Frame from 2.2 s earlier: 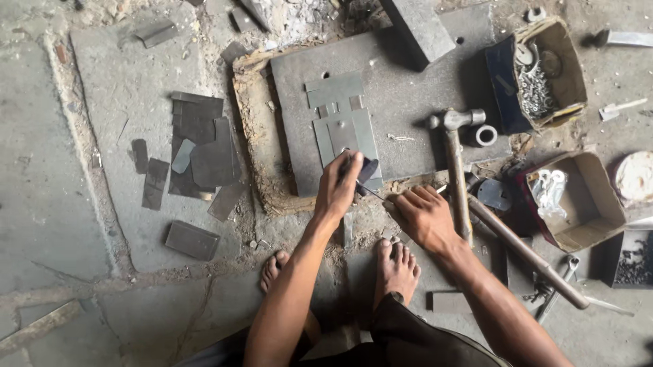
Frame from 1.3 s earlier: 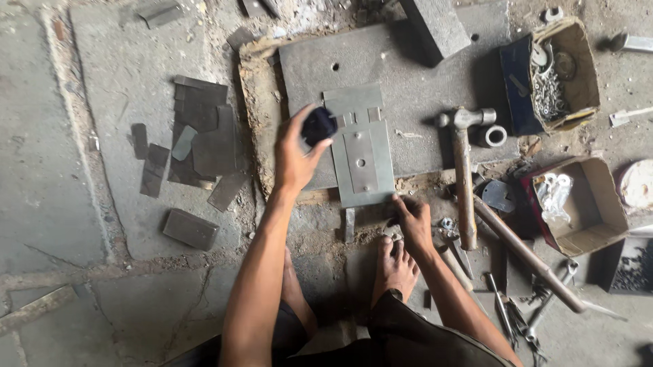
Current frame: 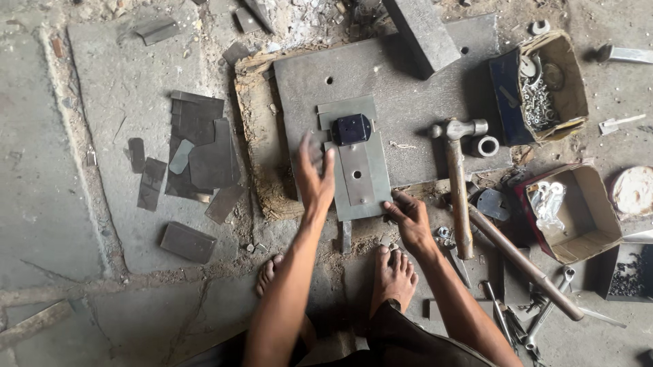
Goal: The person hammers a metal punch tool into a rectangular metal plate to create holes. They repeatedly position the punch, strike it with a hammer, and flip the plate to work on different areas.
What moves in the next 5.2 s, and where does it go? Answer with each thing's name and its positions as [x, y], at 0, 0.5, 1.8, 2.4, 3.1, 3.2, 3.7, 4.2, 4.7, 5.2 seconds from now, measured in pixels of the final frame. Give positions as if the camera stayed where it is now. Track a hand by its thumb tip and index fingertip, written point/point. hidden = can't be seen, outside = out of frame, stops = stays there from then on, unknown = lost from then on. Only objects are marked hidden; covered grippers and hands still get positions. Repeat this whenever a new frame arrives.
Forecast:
rectangular metal plate with cutouts: [354, 158] [357, 162] [402, 177] [385, 125] [381, 124] [381, 125] [378, 126] [379, 125] [378, 127] [372, 128]
left hand: [335, 152]/[311, 130] [334, 165]/[328, 157] [377, 183]/[363, 136] [364, 169]/[329, 115] [363, 173]/[327, 119] stops
right hand: [383, 204]/[381, 200] [392, 194]/[392, 181] [408, 226]/[409, 226] [397, 210]/[399, 171] [400, 204]/[404, 166] [401, 206]/[405, 166] [400, 210]/[402, 169] [402, 209]/[405, 167] [403, 209]/[407, 166] [400, 216]/[429, 132]

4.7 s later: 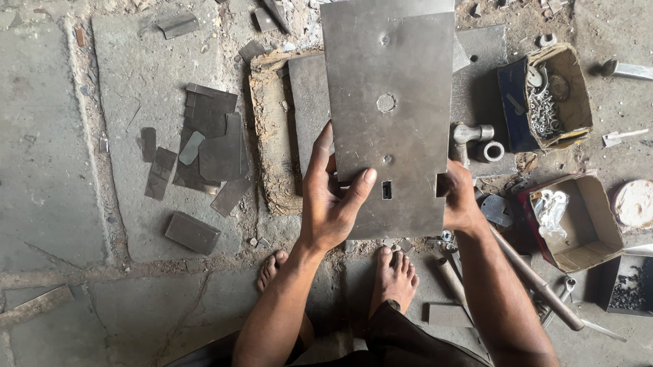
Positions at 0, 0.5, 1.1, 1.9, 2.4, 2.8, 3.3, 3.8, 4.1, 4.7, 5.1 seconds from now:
rectangular metal plate with cutouts: [389, 119] [386, 118] [389, 129] [397, 173] [383, 173] [359, 180] [364, 185] [361, 180] [360, 179] [356, 188] [356, 188]
dark blue lock body: hidden hidden hidden [408, 153] [385, 144] [357, 160] stops
left hand: [370, 172]/[336, 117] [368, 168]/[335, 115] [366, 171]/[338, 117] [347, 161]/[351, 178] [344, 172]/[353, 187] [330, 181]/[341, 190] [340, 201]/[348, 209] [337, 196]/[345, 202] [337, 196]/[344, 208] [286, 180]/[293, 186] [258, 166]/[261, 177]
right hand: [407, 207]/[413, 165] [405, 212]/[435, 130] [404, 199]/[393, 202] [417, 160]/[422, 144] [408, 146]/[409, 136] [384, 211]/[385, 214] [386, 211]/[390, 216] [383, 207]/[383, 205] [383, 204]/[383, 201] outside outside

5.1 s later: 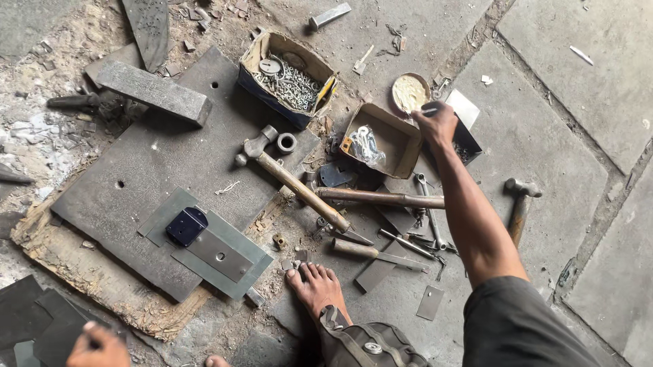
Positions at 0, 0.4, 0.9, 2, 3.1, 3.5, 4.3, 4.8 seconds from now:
small dark scriber: [431, 110] [431, 109] [443, 102] [200, 211] [197, 214] [197, 214] [165, 238] [163, 242]
right hand: [415, 115]/[424, 109] [425, 113]/[423, 107] [434, 89]/[439, 85] [194, 213]/[199, 211] [190, 216]/[194, 213] [190, 216]/[195, 213] [158, 246]/[157, 239] [157, 251]/[154, 242]

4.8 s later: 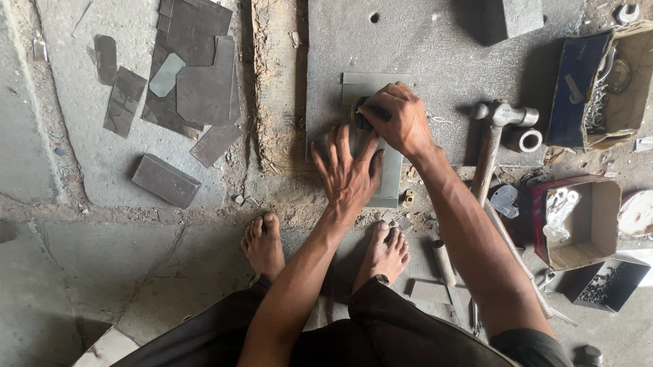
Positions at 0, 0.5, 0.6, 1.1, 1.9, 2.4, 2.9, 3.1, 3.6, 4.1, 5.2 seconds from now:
dark blue lock body: [363, 113] [363, 113] [363, 113] [363, 113] [387, 27] [400, 18] stops
small dark scriber: [377, 111] [373, 120] [373, 120] [452, 139] [570, 236] outside hidden hidden hidden hidden hidden
left hand: [379, 156]/[378, 129] [381, 157]/[378, 130] [380, 157]/[378, 130] [382, 145]/[381, 134] [386, 63]/[386, 28] [393, 155]/[394, 148] [348, 183]/[335, 188] [352, 173]/[346, 181] [359, 167]/[348, 166] [416, 232]/[415, 223] [287, 144]/[273, 140]
right hand: [365, 112]/[370, 102] [365, 120]/[367, 111] [365, 121]/[367, 114] [442, 134]/[446, 138] [576, 234]/[572, 236] outside [601, 250]/[600, 249] [502, 246]/[507, 245] [497, 277]/[503, 274] [468, 282]/[475, 278] outside

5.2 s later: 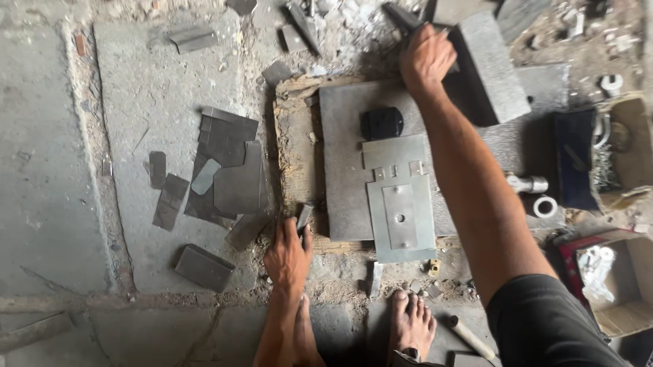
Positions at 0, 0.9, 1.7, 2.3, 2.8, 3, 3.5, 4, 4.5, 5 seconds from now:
ball-peen hammer with light wooden handle: [525, 185] [507, 219] [497, 248] [580, 271] [483, 209] [527, 226] [540, 252] outside [489, 282] [496, 284]
small metal punch: hidden [354, 166] [368, 165] [385, 167] [375, 159] [399, 155] [407, 161] [421, 168] [364, 183] [371, 211]
flat steel chisel: [304, 217] [305, 234] stops
left hand: [303, 227]/[291, 225] [356, 168]/[358, 162] [371, 164]/[374, 161] [386, 172]/[386, 160] [381, 161]/[384, 156] [400, 157]/[401, 152] [409, 160]/[410, 157] [420, 171]/[421, 162] [366, 180]/[367, 177] [375, 214]/[377, 209]
right hand: [414, 41]/[424, 36] [485, 262]/[517, 243] [495, 306]/[506, 285] [531, 321]/[574, 303] [483, 276]/[503, 228] [518, 294]/[552, 248] [529, 310]/[563, 267] [549, 323]/[587, 315] [486, 301]/[499, 271] [444, 281]/[442, 263]

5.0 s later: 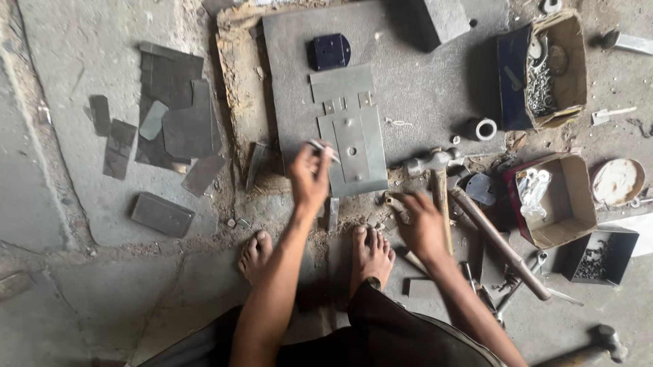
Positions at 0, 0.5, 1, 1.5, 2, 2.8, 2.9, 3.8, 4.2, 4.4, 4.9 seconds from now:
rectangular metal plate with cutouts: [349, 131] [350, 116] [351, 114] [351, 114] [351, 114] [351, 114] [351, 114] [351, 114] [351, 114] [351, 114] [346, 99]
ball-peen hammer with light wooden handle: [441, 204] [441, 204] [440, 202] [438, 212] [480, 183] [454, 226] [451, 225] [413, 187] [434, 240] [436, 241] [442, 234]
small metal punch: [324, 151] [309, 129] [332, 110] [334, 111] [355, 112] [340, 149] [341, 150] [359, 150] [364, 217] [349, 227] [349, 227]
left hand: [328, 152]/[330, 148] [312, 128]/[315, 122] [333, 108]/[337, 103] [336, 109]/[339, 106] [356, 115]/[357, 106] [342, 150]/[342, 146] [343, 151]/[343, 146] [361, 150]/[361, 139] [365, 219]/[363, 212] [346, 197]/[339, 206] [312, 171]/[311, 167]
right hand: [396, 211]/[394, 194] [374, 189]/[376, 171] [436, 224]/[450, 197] [429, 228]/[431, 199] [445, 215]/[456, 193] [443, 250]/[458, 219] [441, 250]/[456, 218] [428, 233]/[437, 196] [427, 254]/[430, 240] [432, 242]/[437, 238] [430, 233]/[445, 212]

